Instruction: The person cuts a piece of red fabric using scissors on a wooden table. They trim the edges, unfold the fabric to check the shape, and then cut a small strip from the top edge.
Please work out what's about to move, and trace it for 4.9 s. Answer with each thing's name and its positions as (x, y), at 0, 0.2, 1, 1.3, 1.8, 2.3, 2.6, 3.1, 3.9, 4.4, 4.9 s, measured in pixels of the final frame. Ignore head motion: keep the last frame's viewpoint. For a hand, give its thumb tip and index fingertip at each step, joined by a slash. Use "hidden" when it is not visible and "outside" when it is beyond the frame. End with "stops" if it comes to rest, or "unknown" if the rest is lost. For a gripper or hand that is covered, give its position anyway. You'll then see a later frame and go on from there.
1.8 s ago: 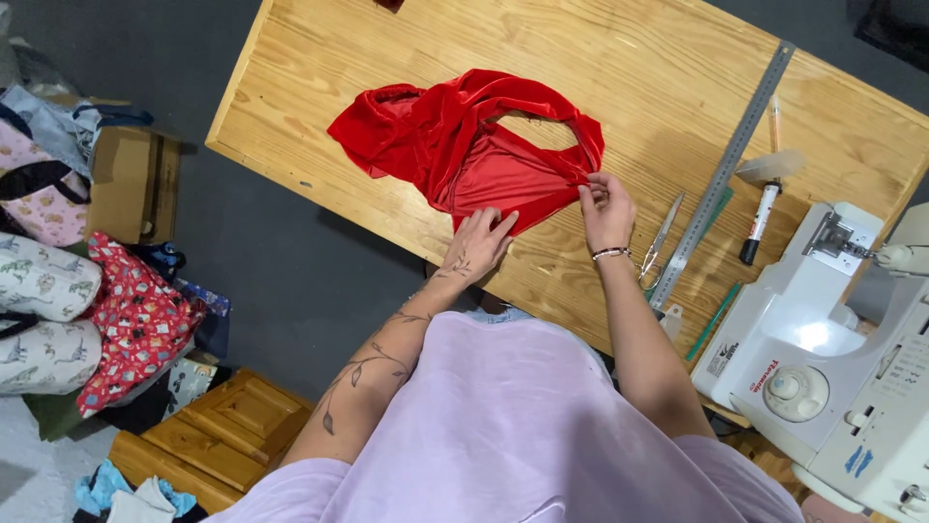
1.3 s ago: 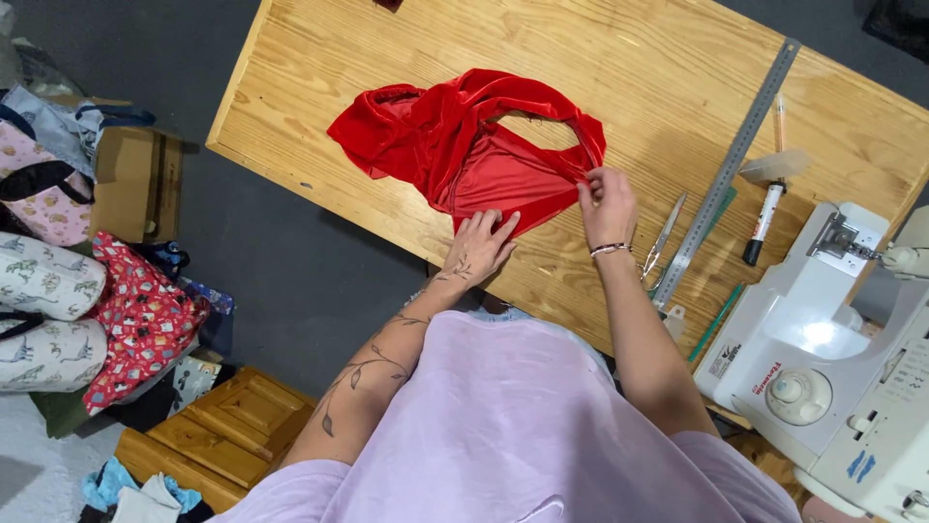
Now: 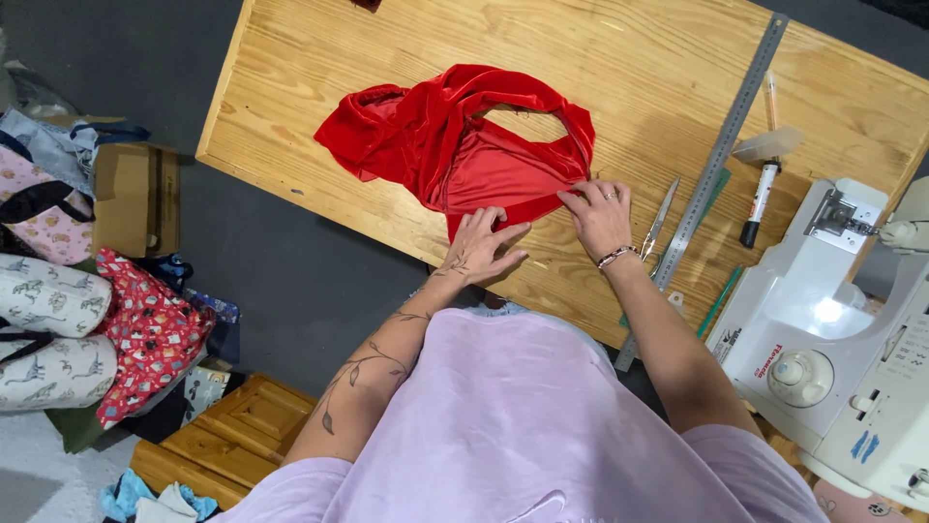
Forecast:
left hand: (523, 254)/(529, 226) (534, 256)/(532, 207) (552, 255)/(548, 211) (567, 241)/(571, 198) (471, 228)/(483, 217) (460, 245)/(459, 223) (455, 240)/(453, 218) (442, 238)/(442, 232) (458, 267)/(457, 259) stops
right hand: (572, 206)/(561, 198) (572, 204)/(562, 201) (592, 197)/(584, 183) (592, 197)/(584, 185) (641, 234)/(663, 228) (633, 248)/(654, 254) (627, 259)/(642, 259) (459, 260)/(461, 248) (461, 239)/(467, 245) (462, 249)/(455, 218) (465, 246)/(462, 224)

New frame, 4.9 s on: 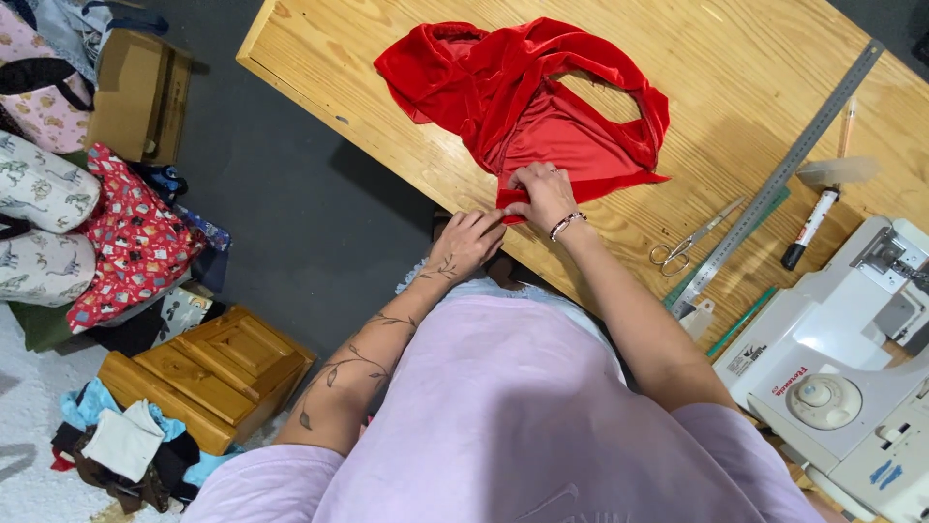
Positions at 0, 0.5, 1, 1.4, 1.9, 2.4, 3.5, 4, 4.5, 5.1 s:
metal scissors: (694, 238) (694, 238) (694, 238) (694, 238) (694, 238) (694, 238) (694, 238) (694, 238) (705, 228) (672, 254)
left hand: (504, 238)/(507, 228) (506, 236)/(510, 221) (512, 237)/(515, 221) (505, 231)/(513, 221) (502, 224)/(508, 216) (510, 217)/(512, 203) (513, 220)/(507, 183) (516, 216)/(509, 184) (522, 179)/(529, 169) (518, 157)/(528, 155)
right hand: (509, 212)/(512, 188) (512, 203)/(514, 177) (514, 198)/(515, 178) (512, 202)/(513, 192) (510, 197)/(512, 178) (512, 195)/(512, 175) (584, 222)/(596, 186) (652, 192)/(671, 173) (672, 233)/(699, 239) (656, 261)/(662, 277)

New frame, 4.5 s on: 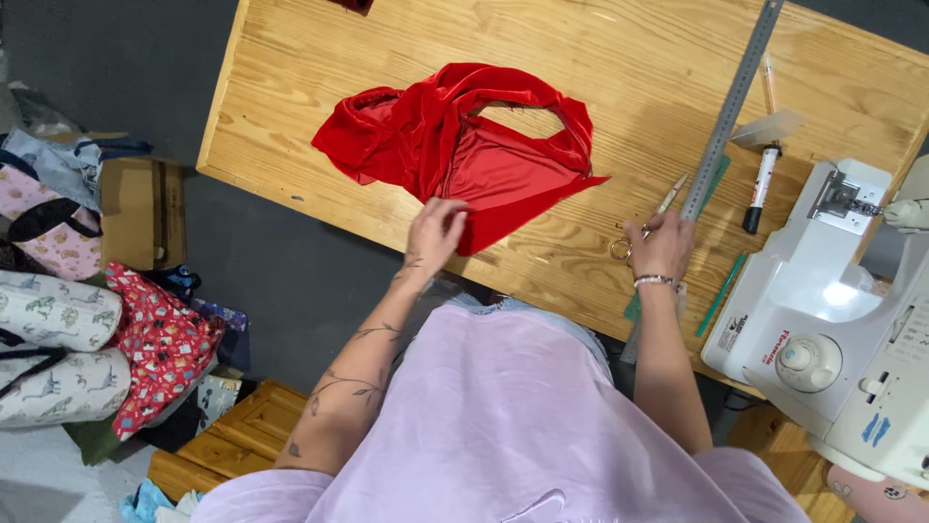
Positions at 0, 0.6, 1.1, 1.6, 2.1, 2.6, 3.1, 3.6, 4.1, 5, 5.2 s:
red velvet fabric: (460, 150) (460, 150) (482, 150) (487, 157) stops
metal scissors: (656, 215) (640, 246) (430, 244) (406, 231) (405, 228) (406, 228) (410, 225) (415, 223) (425, 221) (435, 219) (435, 219)
left hand: (463, 216)/(468, 206) (453, 198)/(461, 194) (433, 207)/(446, 200) (437, 210)/(444, 207) stops
right hand: (626, 227)/(653, 227) (625, 255)/(636, 269) (388, 242)/(390, 263) (378, 222)/(356, 238) (382, 211)/(354, 234) (383, 210)/(357, 230) (387, 207)/(359, 227) (391, 204)/(365, 226) (399, 203)/(375, 224) (414, 199)/(388, 221) (413, 198)/(391, 221)

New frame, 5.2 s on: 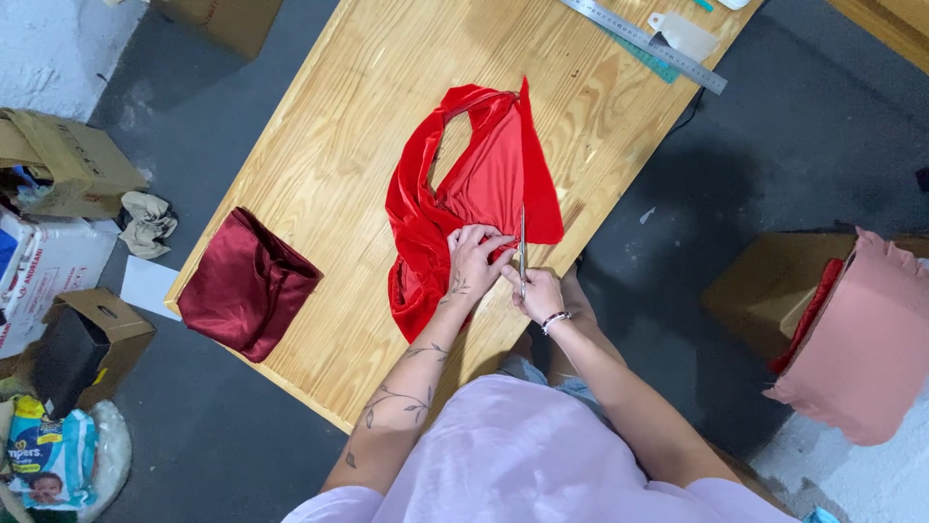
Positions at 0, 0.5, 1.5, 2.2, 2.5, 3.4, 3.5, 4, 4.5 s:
metal scissors: (523, 250) (523, 245) (523, 234) (526, 226) (526, 223) (525, 210) (526, 209) (525, 206) (525, 199)
right hand: (499, 265)/(514, 294) (500, 259)/(513, 288) (502, 243)/(516, 275) (506, 237)/(520, 268) (506, 234)/(521, 266) (505, 223)/(523, 253) (505, 226)/(523, 257) (503, 219)/(523, 250) (504, 210)/(521, 247)

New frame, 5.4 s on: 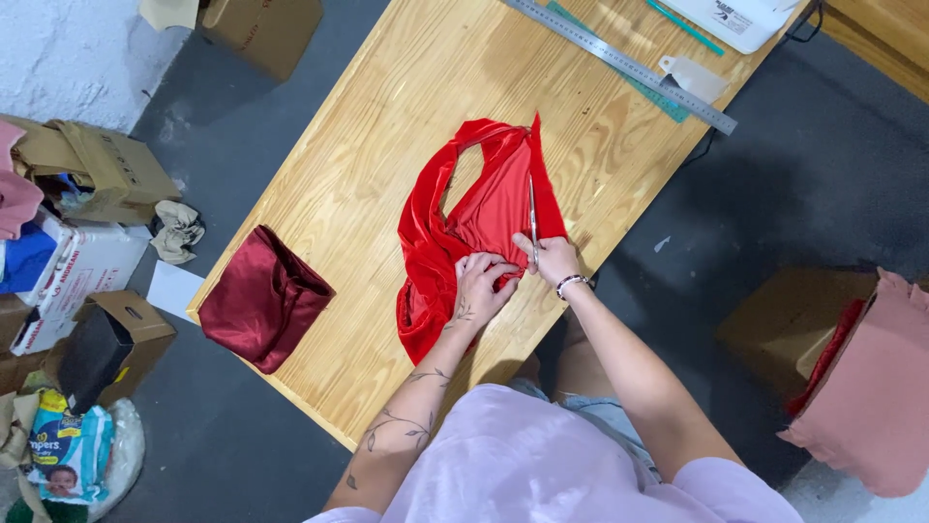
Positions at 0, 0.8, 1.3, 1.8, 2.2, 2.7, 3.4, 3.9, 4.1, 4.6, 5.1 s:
metal scissors: (533, 221) (532, 212) (531, 208) (534, 207) (534, 206) (589, 234) (604, 120) stops
left hand: (516, 280)/(515, 272) (516, 280)/(515, 271) (516, 279)/(515, 271) (515, 280)/(515, 272) (516, 279)/(515, 271) (511, 260)/(510, 250) (524, 135)/(523, 127) (525, 133)/(524, 128) (534, 137)/(529, 136) (542, 129)/(533, 126) (541, 132)/(532, 124)
right hand: (511, 236)/(528, 265) (509, 225)/(525, 255) (508, 221)/(524, 251) (510, 219)/(528, 249) (512, 218)/(531, 249) (566, 252)/(586, 277) (606, 162)/(608, 151) (534, 129)/(540, 114) (538, 135)/(542, 126) (567, 151)/(558, 141) (548, 131)/(545, 115)

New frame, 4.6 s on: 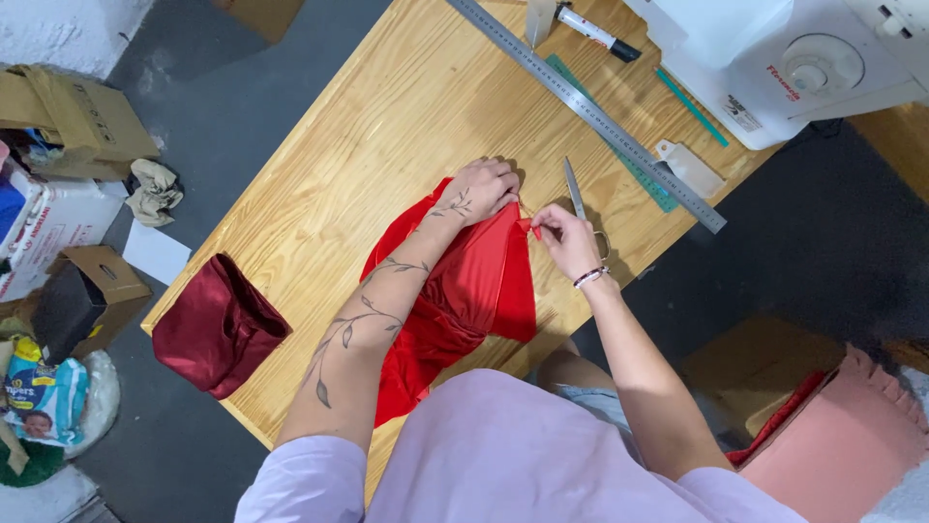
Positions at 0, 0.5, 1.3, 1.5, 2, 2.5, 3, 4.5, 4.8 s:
metal scissors: (578, 208) (578, 208) (582, 222) (579, 246) (513, 306) (508, 299) (504, 290) (508, 256) (510, 259)
right hand: (539, 232)/(531, 223) (523, 207)/(521, 191) (586, 253)/(596, 245) (578, 274)/(592, 270) (495, 322)/(508, 345) (494, 310)/(501, 340) (490, 303)/(498, 331) (488, 274)/(501, 303) (487, 275)/(503, 303)

